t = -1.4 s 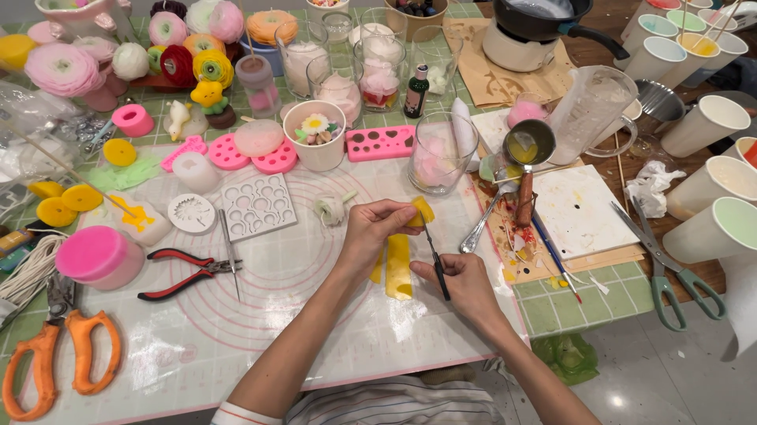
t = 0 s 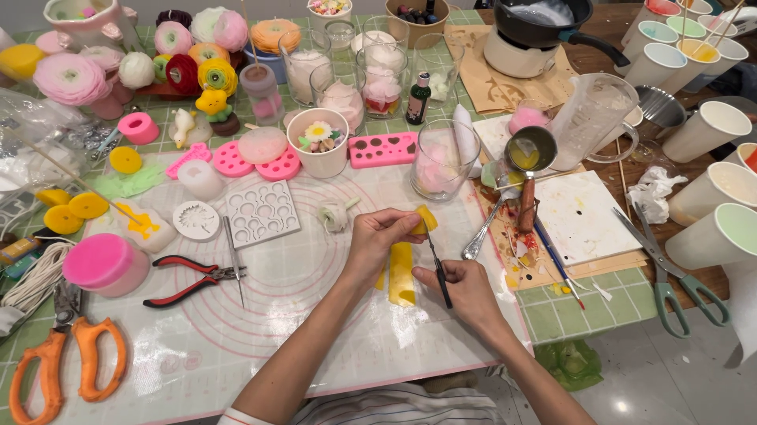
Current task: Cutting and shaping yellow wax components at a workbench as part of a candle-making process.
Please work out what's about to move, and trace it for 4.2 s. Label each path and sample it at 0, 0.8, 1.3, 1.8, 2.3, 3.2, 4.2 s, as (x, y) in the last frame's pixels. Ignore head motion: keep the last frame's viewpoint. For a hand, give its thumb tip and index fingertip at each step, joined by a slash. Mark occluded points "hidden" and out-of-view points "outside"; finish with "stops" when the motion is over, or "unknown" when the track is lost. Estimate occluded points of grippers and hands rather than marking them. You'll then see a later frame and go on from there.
right hand: (418, 272)/(445, 296) (420, 275)/(427, 287) (420, 271)/(429, 285) (420, 271)/(447, 295) (418, 273)/(429, 289) (418, 273)/(445, 298) (417, 273)/(444, 296)

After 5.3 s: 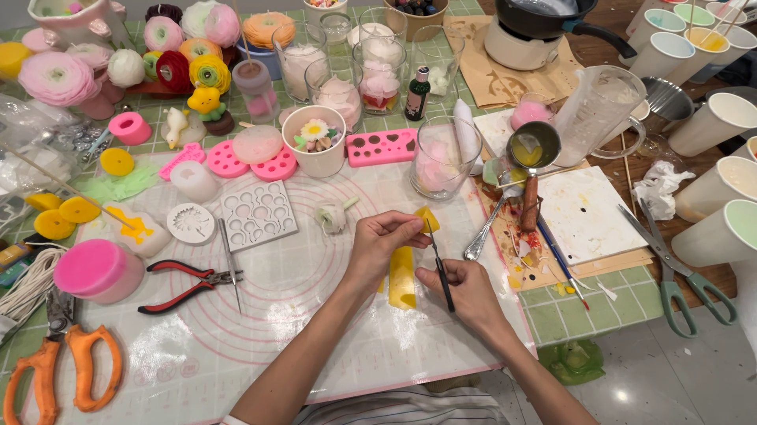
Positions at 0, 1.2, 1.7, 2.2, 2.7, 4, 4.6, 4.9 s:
semicircular yellow wax sheet: (427, 220) (424, 218) (424, 218) (425, 220) (421, 215) (422, 220) (421, 218) (387, 186)
left hand: (417, 223)/(423, 223) (415, 221)/(422, 221) (413, 218)/(421, 219) (416, 220)/(423, 222) (410, 216)/(417, 216) (413, 219)/(419, 219) (411, 217)/(416, 216) (376, 190)/(382, 189)
right hand: (421, 272)/(442, 294) (420, 274)/(447, 299) (419, 275)/(428, 289) (419, 273)/(447, 296) (417, 276)/(428, 290) (417, 274)/(443, 297) (416, 274)/(438, 296) (416, 280)/(434, 290)

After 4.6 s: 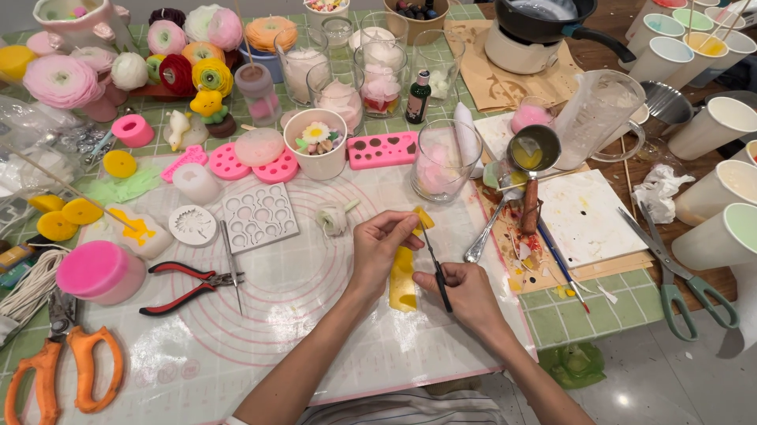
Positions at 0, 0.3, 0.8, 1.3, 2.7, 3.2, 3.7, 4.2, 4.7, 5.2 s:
small black-handled scissors: (439, 268) (441, 268) (439, 233) (445, 238) stops
semicircular yellow wax sheet: (422, 220) (389, 188) (328, 240) (367, 257) (398, 272) (403, 271) (410, 275) (411, 279) (435, 288) (393, 252)
left hand: (413, 219)/(418, 218) (378, 192)/(384, 191) (302, 236)/(310, 236) (336, 241)/(348, 240) (404, 256)/(410, 256) (413, 258)/(418, 260) (419, 259)/(426, 266) (422, 257)/(429, 267) (450, 268)/(453, 278) (402, 241)/(412, 229)
right hand: (417, 276)/(439, 298) (418, 282)/(435, 291) (444, 255)/(463, 222) (397, 266)/(380, 260) (419, 254)/(411, 246) (427, 252)/(423, 245) (434, 263)/(431, 257) (434, 264)/(439, 256) (459, 275)/(465, 277) (540, 242)/(539, 233)

